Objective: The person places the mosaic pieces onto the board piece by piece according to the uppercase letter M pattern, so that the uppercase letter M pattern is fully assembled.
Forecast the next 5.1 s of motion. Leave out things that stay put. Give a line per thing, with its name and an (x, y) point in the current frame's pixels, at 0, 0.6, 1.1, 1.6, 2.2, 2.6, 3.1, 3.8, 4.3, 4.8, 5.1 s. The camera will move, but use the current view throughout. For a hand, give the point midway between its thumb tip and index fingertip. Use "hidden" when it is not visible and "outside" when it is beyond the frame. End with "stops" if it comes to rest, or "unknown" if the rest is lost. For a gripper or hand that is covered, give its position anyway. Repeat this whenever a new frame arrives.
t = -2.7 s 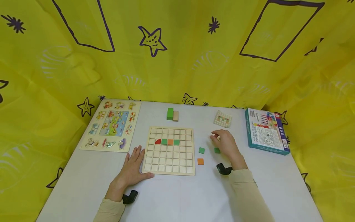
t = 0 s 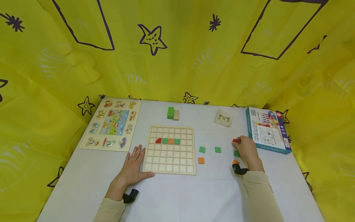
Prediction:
red quarter-circle tile: (235, 141) (223, 135) (205, 135) (192, 138) (186, 140) (184, 141) stops
right hand: (237, 143) (225, 138) (206, 138) (192, 141) (187, 143) (186, 143) (185, 143) (193, 139) (203, 142) (204, 148) (204, 150)

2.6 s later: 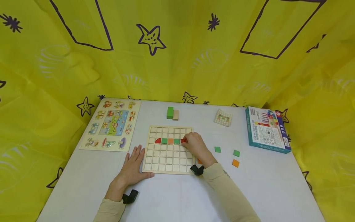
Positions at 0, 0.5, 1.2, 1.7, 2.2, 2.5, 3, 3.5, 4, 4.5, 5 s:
green square tile: (202, 149) (202, 149) (202, 149) (202, 149) (202, 149) (202, 149) (202, 149) (202, 147) (194, 142) (180, 143) (165, 144)
right hand: (185, 143) (185, 143) (193, 139) (202, 142) (204, 148) (204, 149) (204, 150) (204, 148) (196, 143) (182, 144) (168, 145)

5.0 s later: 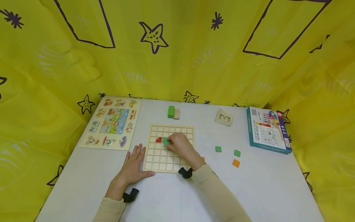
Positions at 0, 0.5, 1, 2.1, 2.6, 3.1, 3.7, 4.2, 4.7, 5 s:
green square tile: (166, 143) (160, 145) stops
green square tile: (219, 149) (219, 149) (219, 149) (219, 149) (219, 149) (219, 149) (218, 149) (216, 147) (207, 145) (196, 143)
right hand: (169, 145) (162, 146) (161, 147) (175, 145) (197, 144) (219, 147) (221, 150) (220, 149) (210, 146) (199, 145)

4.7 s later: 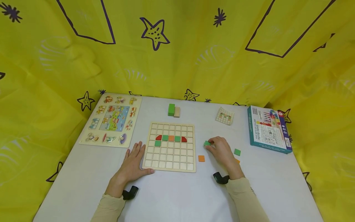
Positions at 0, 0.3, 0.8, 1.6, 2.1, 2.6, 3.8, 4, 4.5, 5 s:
green square tile: (207, 144) (196, 142) (179, 142) (171, 143) stops
right hand: (210, 145) (199, 144) (181, 144) (173, 145) (173, 145) (177, 143) (231, 144) (236, 148) (239, 152) (238, 151)

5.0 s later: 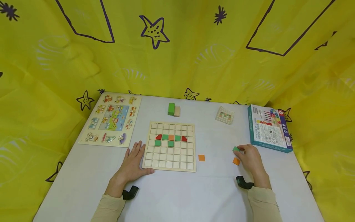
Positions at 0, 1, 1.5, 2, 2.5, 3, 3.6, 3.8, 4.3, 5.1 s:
green square tile: (236, 149) (189, 144) (184, 144) stops
orange square tile: (202, 158) (202, 158) (202, 158) (202, 158) (202, 158) (202, 158) (202, 158) (202, 157) (201, 157) (189, 149)
right hand: (239, 151) (191, 146) (186, 146) (185, 146) (188, 146) (199, 150) (204, 157) (204, 158) (204, 159) (192, 151)

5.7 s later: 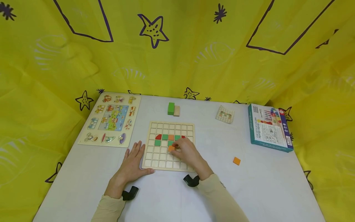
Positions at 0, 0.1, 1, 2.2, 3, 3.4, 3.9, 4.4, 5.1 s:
orange square tile: (171, 149) (169, 149) (157, 149) stops
right hand: (174, 150) (171, 150) (160, 151) (169, 149) (205, 152) (224, 154) (237, 159) (240, 162) (235, 158)

